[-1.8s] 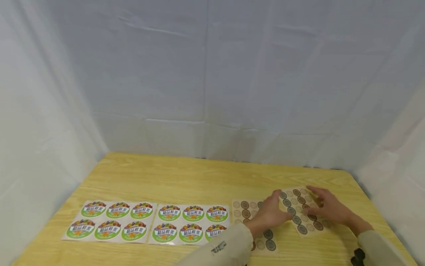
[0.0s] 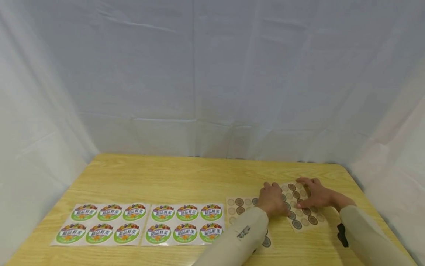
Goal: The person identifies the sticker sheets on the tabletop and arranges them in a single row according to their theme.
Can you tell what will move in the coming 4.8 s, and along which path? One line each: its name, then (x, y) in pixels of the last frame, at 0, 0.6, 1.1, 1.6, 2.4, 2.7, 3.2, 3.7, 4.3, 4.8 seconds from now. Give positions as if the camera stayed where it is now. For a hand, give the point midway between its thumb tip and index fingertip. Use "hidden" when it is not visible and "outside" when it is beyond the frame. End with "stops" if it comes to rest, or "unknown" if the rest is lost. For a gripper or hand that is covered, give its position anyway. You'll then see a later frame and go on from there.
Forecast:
brown sheet of small round stickers: (298, 205) (298, 206) (298, 207) (299, 206) (296, 222) (293, 224) stops
left hand: (277, 199) (276, 199) (279, 202) (280, 196) (272, 210) (269, 213) (268, 212) (269, 213) (271, 213) (267, 213)
right hand: (288, 191) (289, 192) (288, 191) (292, 190) (287, 202) (285, 206) (284, 208) (284, 208) (283, 212) (283, 214)

